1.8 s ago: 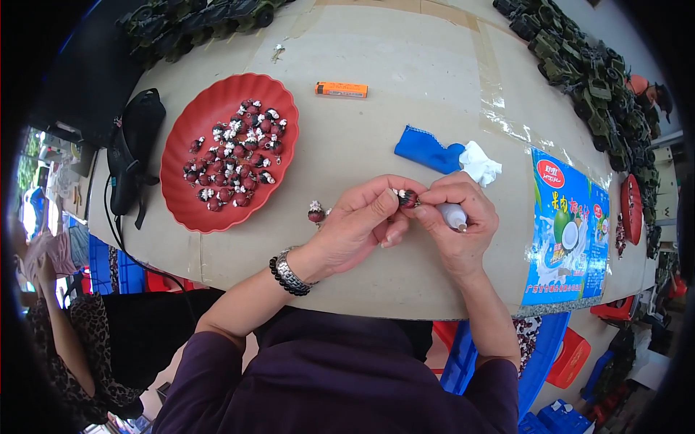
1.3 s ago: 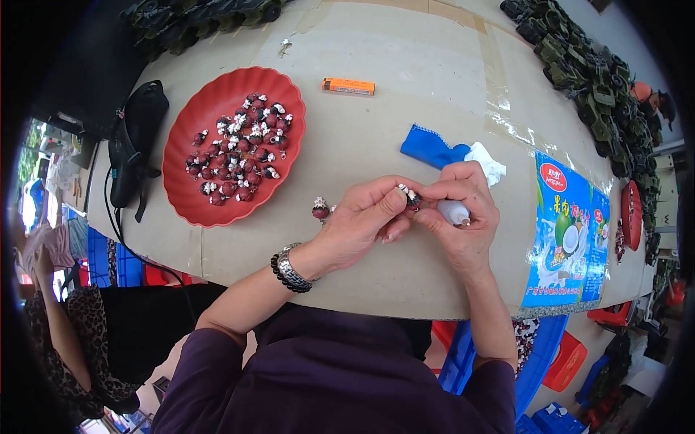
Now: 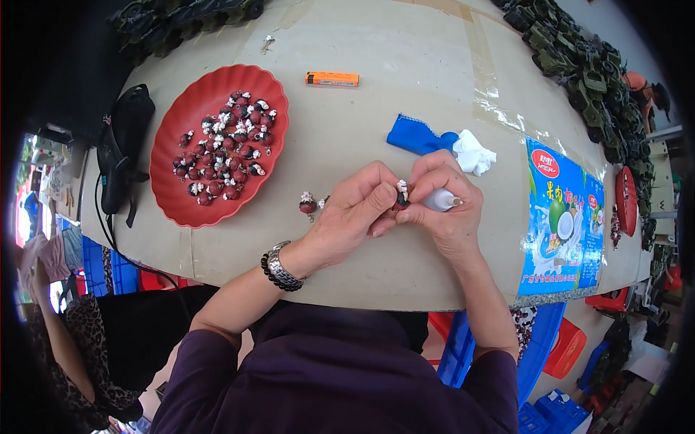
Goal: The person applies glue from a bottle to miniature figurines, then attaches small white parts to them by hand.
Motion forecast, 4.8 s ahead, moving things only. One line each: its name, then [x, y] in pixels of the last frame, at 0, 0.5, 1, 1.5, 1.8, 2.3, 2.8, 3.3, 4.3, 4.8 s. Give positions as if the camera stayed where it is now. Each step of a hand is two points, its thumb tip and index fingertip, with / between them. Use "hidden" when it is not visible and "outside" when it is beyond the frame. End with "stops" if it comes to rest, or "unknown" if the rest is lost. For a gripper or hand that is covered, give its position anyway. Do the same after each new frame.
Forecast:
small white glue bottle: [440, 200] [440, 200] [442, 203] [449, 212] [448, 207] [441, 197] [437, 195] [436, 197] [439, 185] [429, 186]
miniature red, black and white figurine: [401, 196] [400, 194] [403, 196] [403, 201] [403, 199] [401, 193] [398, 192] [400, 194] [379, 168] [365, 154]
left hand: [391, 182]/[398, 198] [389, 182]/[396, 198] [393, 187]/[397, 198] [398, 201]/[398, 196] [395, 195]/[395, 197] [389, 183]/[392, 198] [386, 175]/[395, 196] [388, 176]/[393, 201] [361, 154]/[383, 172] [344, 143]/[368, 156]
right hand: [396, 211]/[416, 198] [395, 211]/[414, 194] [396, 211]/[417, 196] [400, 213]/[419, 203] [398, 213]/[417, 201] [396, 211]/[413, 196] [391, 213]/[411, 193] [393, 212]/[413, 197] [425, 192]/[437, 170] [411, 198]/[426, 174]

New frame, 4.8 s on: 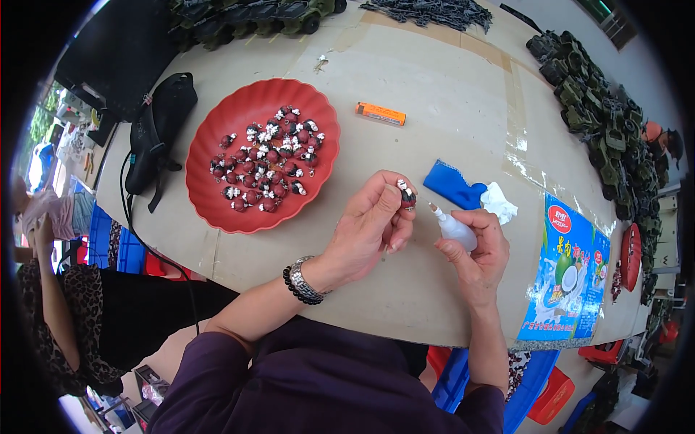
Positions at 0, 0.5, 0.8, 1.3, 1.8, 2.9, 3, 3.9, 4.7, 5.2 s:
miniature red, black and white figurine: [407, 195] [408, 197] [408, 197] [408, 198] [408, 197] [431, 227] [432, 230] stops
left hand: [391, 182]/[409, 197] [394, 186]/[411, 198] [394, 187]/[410, 198] [394, 188]/[412, 197] [395, 188]/[411, 197] [419, 210]/[430, 228] [422, 213]/[432, 231] [427, 221]/[436, 241] [426, 221]/[436, 236] [424, 220]/[434, 235]

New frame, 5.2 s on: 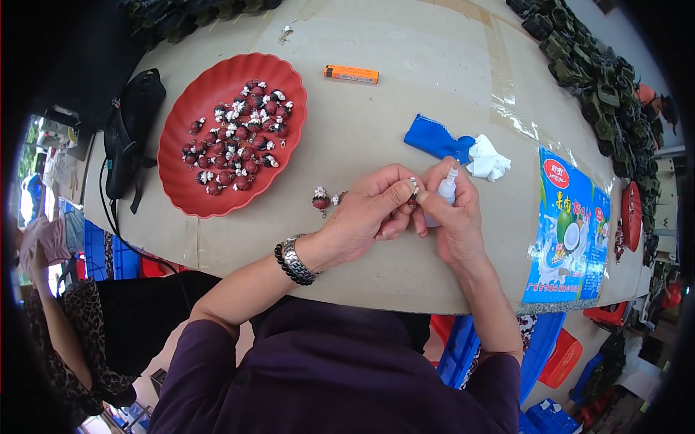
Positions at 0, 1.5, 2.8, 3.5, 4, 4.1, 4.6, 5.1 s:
small white glue bottle: [445, 193] [445, 191] [444, 192] [448, 192] [447, 192] [446, 192] [446, 192] [498, 168]
left hand: [407, 178]/[420, 194] [407, 178]/[418, 191] [406, 177]/[418, 190] [405, 173]/[416, 193] [406, 177]/[415, 194] [407, 177]/[415, 195] [407, 177]/[416, 193] [393, 163]/[412, 184]
right hand: [420, 192]/[434, 188] [418, 187]/[431, 190] [418, 187]/[432, 190] [424, 188]/[435, 192] [421, 190]/[433, 192] [421, 190]/[433, 191] [418, 188]/[432, 190] [488, 170]/[496, 150]

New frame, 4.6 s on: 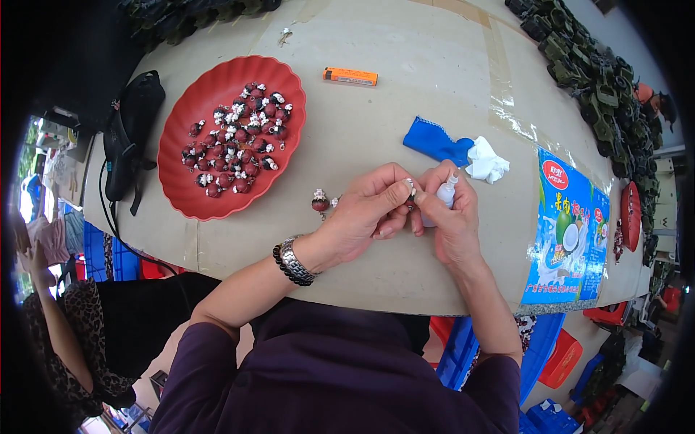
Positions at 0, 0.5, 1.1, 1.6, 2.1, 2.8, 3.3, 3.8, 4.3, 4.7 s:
small white glue bottle: [445, 195] [496, 171] [483, 169] [481, 169] [481, 170] [480, 171] [489, 169] [474, 186] [480, 180] [484, 175]
miniature red, black and white figurine: [412, 194] [407, 183] [413, 196] [414, 198] [416, 199] [406, 187] [398, 178] [420, 196] [421, 192] [422, 190]
left hand: [406, 180]/[415, 196] [392, 166]/[411, 188] [397, 173]/[418, 195] [401, 179]/[420, 200] [402, 182]/[421, 201] [394, 164]/[414, 173] [386, 159]/[413, 162] [409, 186]/[419, 175] [440, 179]/[446, 168] [441, 195]/[440, 184]
right hand: [418, 191]/[432, 193] [486, 173]/[494, 153] [475, 173]/[485, 160] [474, 173]/[484, 164] [473, 173]/[483, 164] [471, 174]/[483, 165] [482, 174]/[490, 164] [442, 196]/[451, 162] [450, 186]/[452, 172] [454, 182]/[460, 171]

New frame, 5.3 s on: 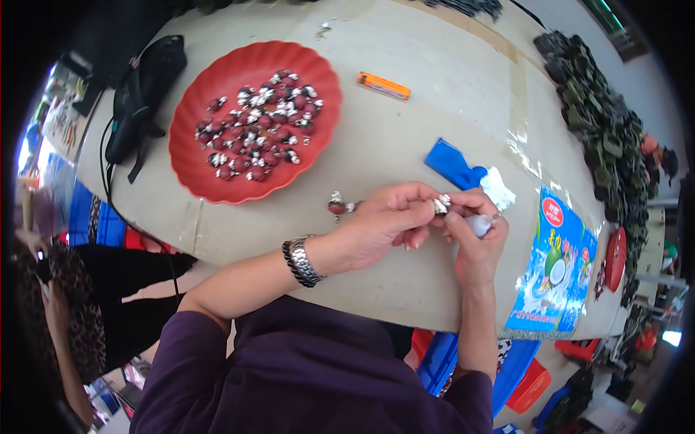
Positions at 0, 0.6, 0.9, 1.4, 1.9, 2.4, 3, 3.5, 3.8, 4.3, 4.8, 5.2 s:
small white glue bottle: [478, 225] [470, 235] [472, 234] [461, 236] [471, 237] [462, 234] [470, 228] [470, 233] [468, 232] [468, 235] [469, 244] [469, 247]
miniature red, black and white figurine: [440, 207] [434, 207] [437, 209] [439, 216] [452, 211] [442, 217] [442, 216] [442, 220] [440, 221] [440, 222] [440, 228] [441, 231]
left hand: [434, 206]/[447, 210] [429, 205]/[436, 205] [430, 207]/[438, 206] [430, 205]/[448, 220] [435, 216]/[434, 204] [434, 219]/[433, 210] [432, 223]/[433, 208] [429, 223]/[433, 217] [427, 224]/[430, 220] [429, 227]/[429, 221] [429, 229]/[431, 225] [430, 232]/[429, 226]
right hand: [451, 214]/[453, 200] [436, 223]/[450, 218] [434, 221]/[450, 216] [425, 225]/[440, 196] [439, 221]/[458, 200] [428, 223]/[447, 202] [431, 226]/[451, 206] [431, 230]/[452, 210] [427, 229]/[448, 209] [427, 230]/[450, 210] [429, 233]/[450, 215] [429, 237]/[450, 220]

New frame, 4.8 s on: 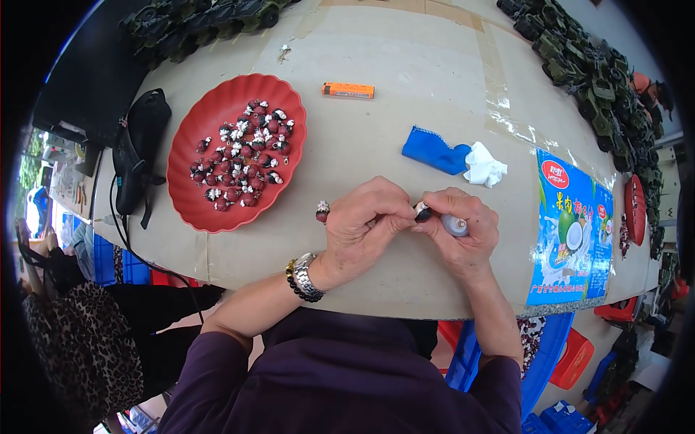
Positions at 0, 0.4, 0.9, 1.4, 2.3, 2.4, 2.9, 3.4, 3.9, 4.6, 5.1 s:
small white glue bottle: [455, 224] [455, 226] [454, 226] [453, 221] [466, 192] [472, 195] [469, 204] [453, 215] [459, 217] [467, 203] [468, 205]
miniature red, black and white figurine: [338, 211] [338, 211] [338, 211] [338, 211] [338, 211] [348, 207] [390, 192] [413, 198] [416, 197] [427, 212] [426, 215]
left hand: [410, 216]/[410, 212] [412, 220]/[408, 214] [411, 219]/[406, 213] [409, 212]/[405, 204] [271, 143]/[321, 117] [372, 213]/[359, 186] [394, 212]/[394, 200] [404, 192]/[417, 180] [405, 193]/[416, 183] [420, 222]/[415, 205] [420, 228]/[417, 214]
right hand: [413, 221]/[428, 198] [413, 224]/[427, 203] [412, 224]/[424, 201] [411, 220]/[422, 197] [431, 192]/[441, 163] [440, 194]/[445, 169] [436, 203]/[444, 182] [414, 213]/[426, 195] [421, 210]/[429, 197] [430, 210]/[436, 202] [428, 216]/[433, 206]

